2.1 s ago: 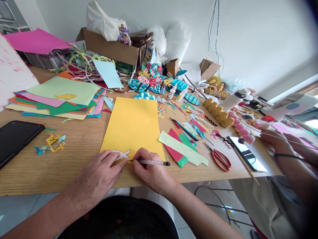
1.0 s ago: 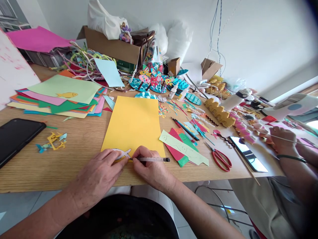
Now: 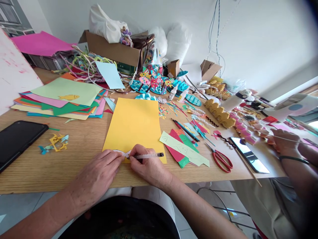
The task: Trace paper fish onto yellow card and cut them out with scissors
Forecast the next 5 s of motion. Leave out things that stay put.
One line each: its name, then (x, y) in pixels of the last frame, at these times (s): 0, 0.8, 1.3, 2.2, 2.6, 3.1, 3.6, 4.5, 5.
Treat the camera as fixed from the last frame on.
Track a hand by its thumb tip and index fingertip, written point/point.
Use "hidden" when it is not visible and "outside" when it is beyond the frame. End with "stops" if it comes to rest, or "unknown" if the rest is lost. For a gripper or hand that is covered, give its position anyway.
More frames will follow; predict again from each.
clear pen with black ends: (146, 156) (146, 156) (144, 157) (141, 159) (141, 158) (142, 158) (141, 160) (152, 171) (154, 175)
left hand: (117, 164)/(125, 158) (109, 162)/(124, 159) (106, 161)/(123, 158) (108, 159)/(122, 157) (107, 159)/(122, 158) (108, 159)/(122, 158) (108, 160)/(122, 158) (111, 156)/(123, 154) (108, 160)/(121, 157)
right hand: (132, 158)/(130, 160) (132, 158)/(129, 160) (130, 158)/(128, 160) (128, 160)/(124, 162) (128, 160)/(124, 163) (128, 160)/(124, 163) (127, 161)/(124, 164) (141, 157)/(134, 154) (147, 160)/(139, 157)

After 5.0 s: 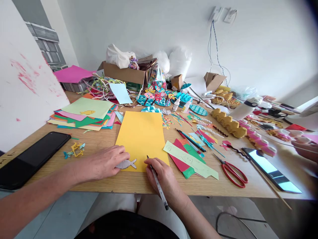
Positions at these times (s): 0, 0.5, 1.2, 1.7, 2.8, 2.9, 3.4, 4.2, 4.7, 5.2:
clear pen with black ends: (157, 182) (158, 182) (158, 182) (161, 181) (142, 169) (142, 169) (141, 170) (142, 169) (144, 169) (147, 165)
plain white paper fish: (124, 165) (120, 160) (100, 138) stops
left hand: (115, 166)/(127, 164) (110, 160)/(125, 155) (100, 141)/(104, 136) (109, 159)/(115, 160) (107, 175)/(119, 172) stops
right hand: (150, 168)/(143, 165) (151, 167)/(144, 164) (151, 167)/(144, 164) (148, 167)/(141, 166) (128, 170)/(127, 172) (128, 170)/(127, 172) (128, 170)/(126, 172) (130, 170)/(127, 172) (131, 170)/(129, 171) (132, 168)/(131, 169)

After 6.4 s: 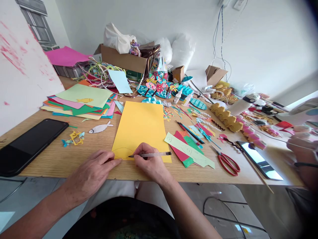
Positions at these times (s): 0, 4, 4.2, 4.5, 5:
clear pen with black ends: (150, 155) hidden hidden hidden (195, 169)
striped white paper fish: hidden (167, 103) (167, 103) (168, 102) (172, 107)
left hand: (108, 164)/(121, 160) (167, 104)/(167, 102) (167, 104)/(167, 102) (169, 103)/(168, 101) (177, 107)/(176, 108)

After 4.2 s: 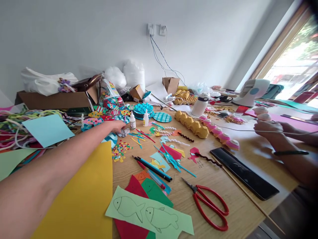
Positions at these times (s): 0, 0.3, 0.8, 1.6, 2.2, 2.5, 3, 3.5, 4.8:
striped white paper fish: (124, 132) (124, 131) (105, 153) outside outside outside outside outside outside
left hand: (124, 133)/(125, 130) (124, 132)/(124, 130) (111, 150)/(112, 151) outside outside outside outside outside outside

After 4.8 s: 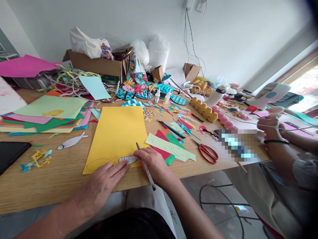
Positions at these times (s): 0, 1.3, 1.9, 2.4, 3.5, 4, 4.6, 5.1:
clear pen with black ends: (146, 168) (165, 153) (152, 159) (146, 157) (140, 160) (141, 161) (153, 151) (150, 160)
left hand: (112, 174)/(128, 166) (125, 155)/(126, 166) (123, 155)/(126, 166) (126, 158)/(126, 166) (127, 157)/(125, 165) (127, 157)/(124, 165) (126, 158)/(125, 165) (124, 160)/(126, 169)
right hand: (138, 158)/(132, 158) (149, 145)/(142, 150) (136, 164)/(132, 165) (134, 164)/(130, 166) (129, 164)/(125, 167) (128, 165)/(124, 167) (137, 157)/(136, 158) (136, 155)/(134, 156)

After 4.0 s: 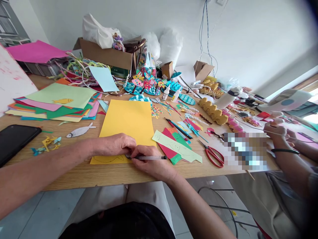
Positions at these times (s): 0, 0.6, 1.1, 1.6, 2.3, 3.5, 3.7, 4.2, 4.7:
clear pen with black ends: (148, 157) (162, 149) (157, 157) (156, 157) (156, 156) (144, 147) (143, 146) (143, 147) (143, 144)
left hand: (133, 152)/(131, 159) (133, 152)/(132, 159) (131, 154)/(132, 163) (141, 179)/(148, 171) (137, 170)/(143, 160) (137, 171)/(142, 163) stops
right hand: (135, 160)/(131, 161) (145, 152)/(144, 153) (144, 150)/(141, 152) (142, 150)/(141, 151) (143, 150)/(140, 151) (132, 155)/(131, 157) (133, 155)/(131, 157) (131, 154)/(130, 156) (133, 152)/(131, 152)

